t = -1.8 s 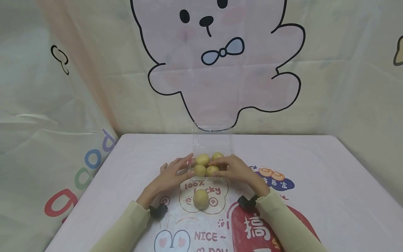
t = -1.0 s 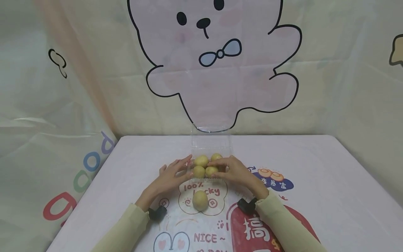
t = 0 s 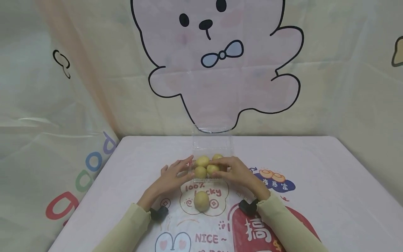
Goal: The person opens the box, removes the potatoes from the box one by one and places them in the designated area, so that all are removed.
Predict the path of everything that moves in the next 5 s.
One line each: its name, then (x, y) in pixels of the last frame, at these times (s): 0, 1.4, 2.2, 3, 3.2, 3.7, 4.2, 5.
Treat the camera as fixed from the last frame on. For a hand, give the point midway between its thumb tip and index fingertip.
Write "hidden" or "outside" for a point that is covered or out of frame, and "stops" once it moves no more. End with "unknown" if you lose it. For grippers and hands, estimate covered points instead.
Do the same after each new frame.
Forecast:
small yellow potato: (213, 171) (216, 170) (216, 169) (216, 172) (216, 174) (217, 181) (216, 186) (216, 195)
right hand: (213, 171) (217, 171) (218, 171) (216, 175) (216, 177) (217, 183) (217, 188) (216, 197)

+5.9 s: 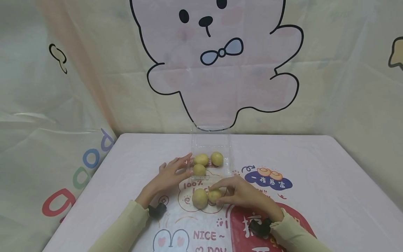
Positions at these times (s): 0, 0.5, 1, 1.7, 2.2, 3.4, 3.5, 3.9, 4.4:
right hand: (215, 198) (215, 199) (215, 199) (215, 198) (216, 193) (226, 175) (226, 173) (227, 165) (225, 159)

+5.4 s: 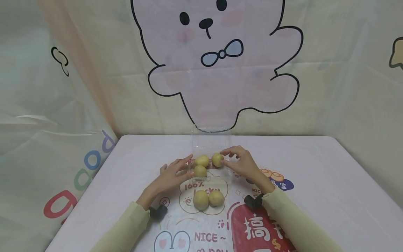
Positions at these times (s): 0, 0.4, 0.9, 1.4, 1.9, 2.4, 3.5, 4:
right hand: (223, 158) (222, 157) (220, 158) (220, 159) (219, 161) (218, 162) (217, 164) (216, 167)

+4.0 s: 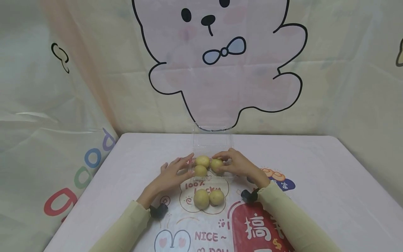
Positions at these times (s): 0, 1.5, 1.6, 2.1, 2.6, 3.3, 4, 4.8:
small yellow potato: (217, 166) (219, 164) (219, 164) (222, 166) (222, 166) (223, 166) (225, 165) (227, 166)
right hand: (217, 166) (219, 163) (219, 164) (221, 166) (223, 166) (224, 166) (226, 166) (228, 167)

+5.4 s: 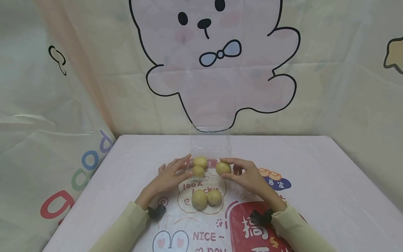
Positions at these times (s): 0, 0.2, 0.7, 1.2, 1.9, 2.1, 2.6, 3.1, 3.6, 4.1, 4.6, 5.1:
small yellow potato: (224, 169) (223, 169) (222, 171) (218, 176) (214, 183) (213, 185) (209, 190) (206, 197) (203, 205) (202, 212) (200, 219) (199, 222)
right hand: (224, 169) (224, 170) (222, 172) (219, 176) (214, 183) (213, 185) (209, 191) (206, 197) (202, 207) (200, 214) (198, 220) (197, 224)

